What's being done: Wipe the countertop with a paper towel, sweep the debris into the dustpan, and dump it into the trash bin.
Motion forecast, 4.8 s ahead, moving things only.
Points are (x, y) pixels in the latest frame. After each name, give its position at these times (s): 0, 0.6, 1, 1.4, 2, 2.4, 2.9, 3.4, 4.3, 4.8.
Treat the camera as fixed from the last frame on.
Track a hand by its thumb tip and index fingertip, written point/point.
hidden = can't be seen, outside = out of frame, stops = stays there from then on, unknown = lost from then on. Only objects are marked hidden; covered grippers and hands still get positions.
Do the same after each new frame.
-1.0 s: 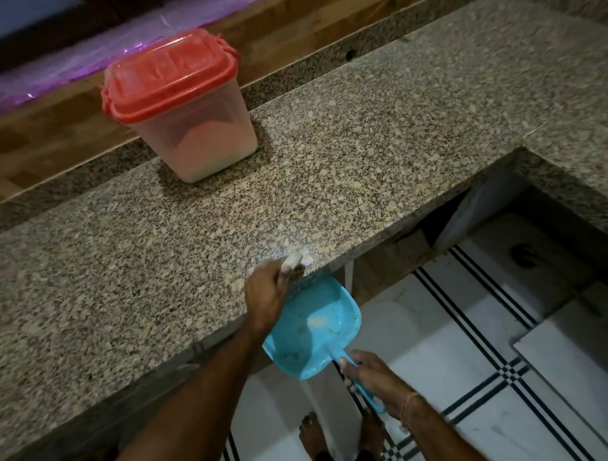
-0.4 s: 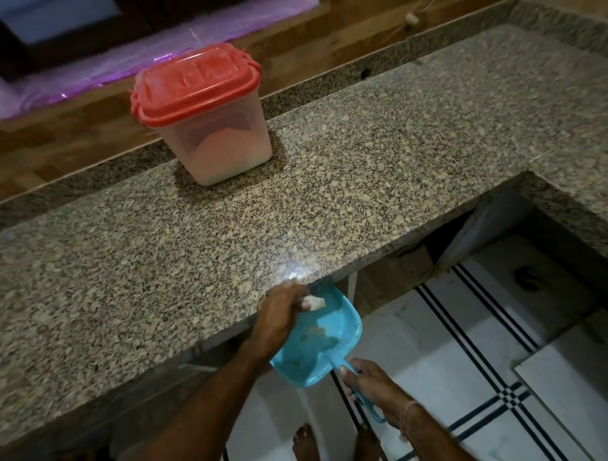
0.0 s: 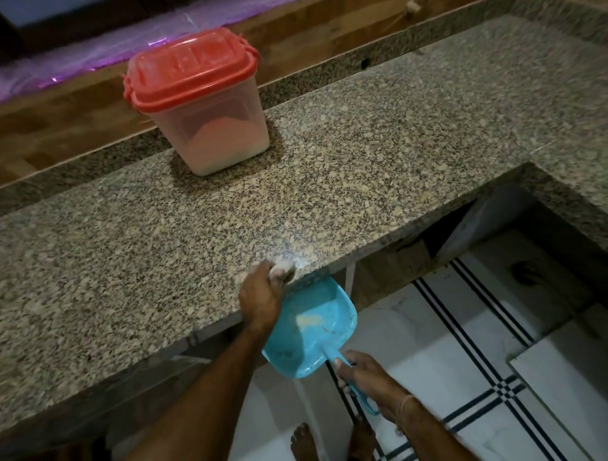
blue plastic dustpan: (313, 330) (295, 361) (222, 434) outside outside outside outside outside outside hidden
white paper towel: (282, 270) (268, 340) outside outside outside outside outside outside outside outside
left hand: (277, 268)/(276, 273) (263, 335)/(267, 346) (144, 460)/outside outside outside outside outside outside outside outside
right hand: (334, 359)/(332, 369) (319, 394)/(323, 407) outside outside outside outside outside outside outside outside

